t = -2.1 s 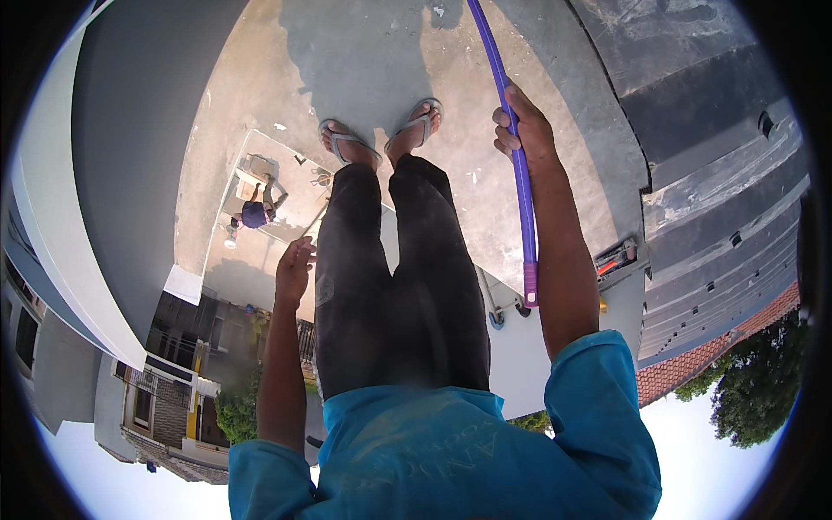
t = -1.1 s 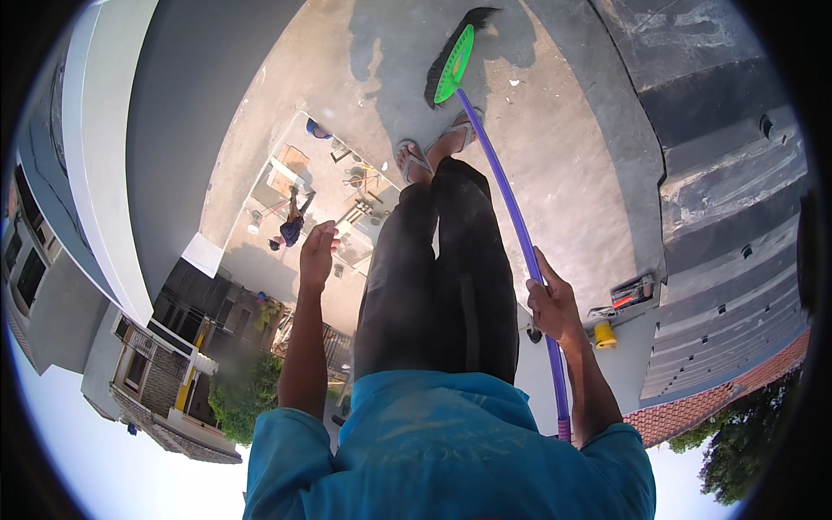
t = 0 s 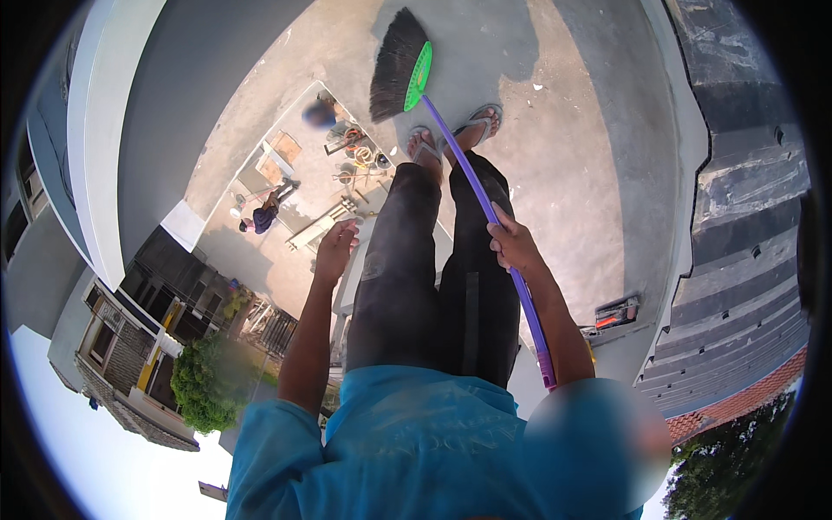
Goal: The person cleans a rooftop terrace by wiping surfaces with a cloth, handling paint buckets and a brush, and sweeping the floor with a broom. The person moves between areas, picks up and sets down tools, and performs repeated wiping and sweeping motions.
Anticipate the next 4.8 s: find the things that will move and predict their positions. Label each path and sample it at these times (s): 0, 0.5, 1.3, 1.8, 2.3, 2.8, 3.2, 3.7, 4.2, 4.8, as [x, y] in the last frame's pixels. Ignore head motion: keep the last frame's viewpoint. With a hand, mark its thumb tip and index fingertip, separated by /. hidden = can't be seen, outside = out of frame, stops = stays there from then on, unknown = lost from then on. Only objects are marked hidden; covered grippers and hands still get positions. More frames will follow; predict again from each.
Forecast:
purple-handled broom with green head: [476, 185] [441, 203] [518, 140] [562, 212] [586, 262] [488, 111] [590, 144] [587, 130] [610, 166] [620, 213]
left hand: [352, 229]/[356, 223] [373, 246]/[375, 241] [412, 269]/[411, 262] [407, 264]/[406, 257] [595, 253]/[574, 213] [753, 284]/[765, 263] [771, 290]/[786, 271] [778, 281]/[794, 263] [780, 280]/[797, 262] [781, 270]/[794, 259]
right hand: [489, 231]/[491, 208] [461, 240]/[458, 216] [526, 154]/[516, 141] [569, 285]/[562, 253] [585, 273]/[581, 254] [535, 72]/[531, 59] [594, 148]/[593, 135] [578, 142]/[579, 123] [586, 180]/[589, 163] [612, 217]/[612, 207]

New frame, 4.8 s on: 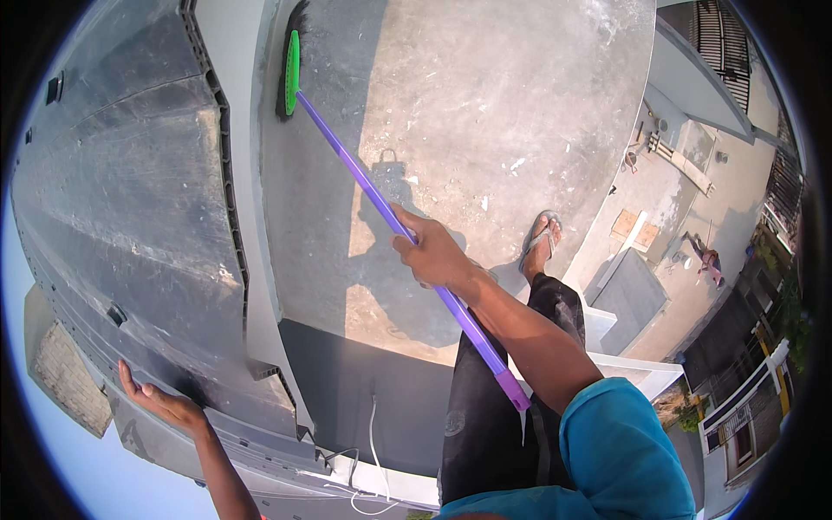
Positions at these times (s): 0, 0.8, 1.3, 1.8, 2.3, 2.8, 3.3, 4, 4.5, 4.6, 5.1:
purple-handled broom with green head: [377, 201] [407, 272] [464, 336] [589, 200] [469, 313] [533, 315] [626, 233] [564, 413] [574, 240] [603, 231] [587, 354]
left hand: [142, 386]/[119, 363] [141, 364]/[120, 345] [145, 369]/[125, 355] [145, 363]/[125, 350] [146, 357]/[125, 348] [144, 368]/[127, 360] [148, 362]/[129, 356] [165, 367]/[142, 352] [161, 359]/[143, 342] [163, 354]/[146, 338] [164, 349]/[149, 330]
right hand: [393, 234]/[388, 202] [426, 287]/[422, 267] [528, 389]/[510, 347] [626, 264]/[615, 223] [502, 335]/[493, 318] [618, 394]/[603, 352] [662, 289]/[653, 261] [564, 459]/[554, 459] [564, 250]/[556, 252] [596, 240]/[582, 238] [580, 352]/[572, 354]

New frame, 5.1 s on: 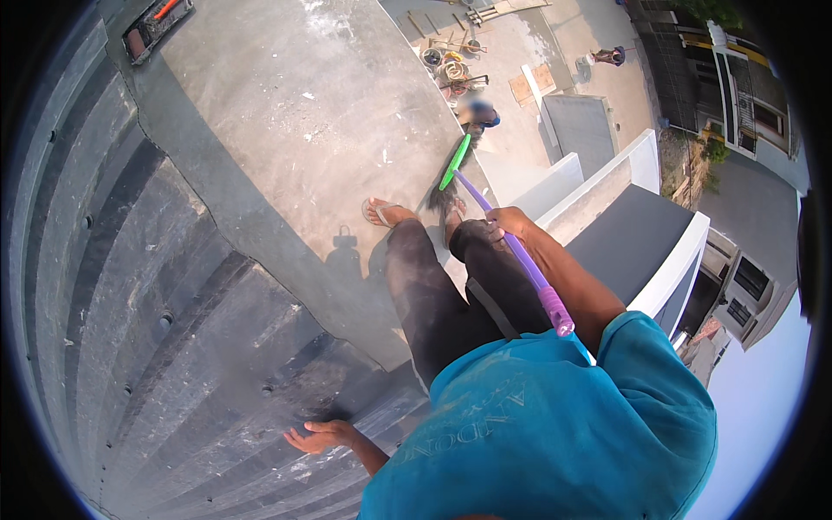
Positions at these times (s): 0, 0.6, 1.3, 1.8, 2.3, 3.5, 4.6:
purple-handled broom with green head: [486, 208] [427, 172] [373, 3] [345, 228] [242, 134] [197, 92] [189, 82]
left hand: [304, 427]/[289, 430] [264, 413]/[246, 425] [244, 327]/[225, 361] [248, 323]/[224, 360] [199, 351]/[186, 385] [60, 239]/[59, 263] [60, 237]/[57, 261]
right hand: [481, 212]/[478, 217] [454, 198]/[445, 188] outside [356, 226]/[358, 228] [250, 134]/[246, 139] [207, 85]/[202, 95] [182, 81]/[183, 89]

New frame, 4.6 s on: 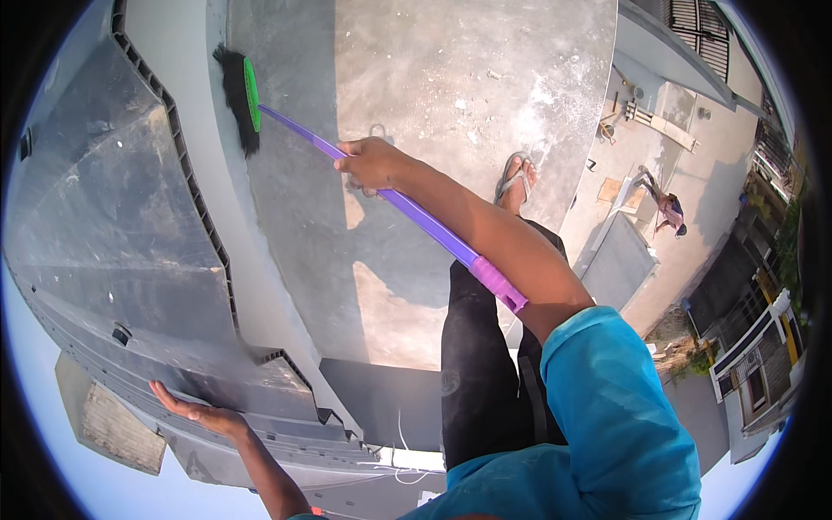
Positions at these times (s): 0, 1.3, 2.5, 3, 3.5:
purple-handled broom with green head: [348, 162] [399, 235] [522, 277] [602, 199] [564, 231]
left hand: [187, 417]/[153, 384] [192, 413]/[159, 381] [192, 405]/[156, 373] [189, 401]/[156, 374] [187, 397]/[153, 373]
right hand: [341, 167]/[334, 151] [468, 323]/[450, 281] [572, 350]/[565, 313] [641, 252]/[630, 228] [602, 237]/[604, 229]

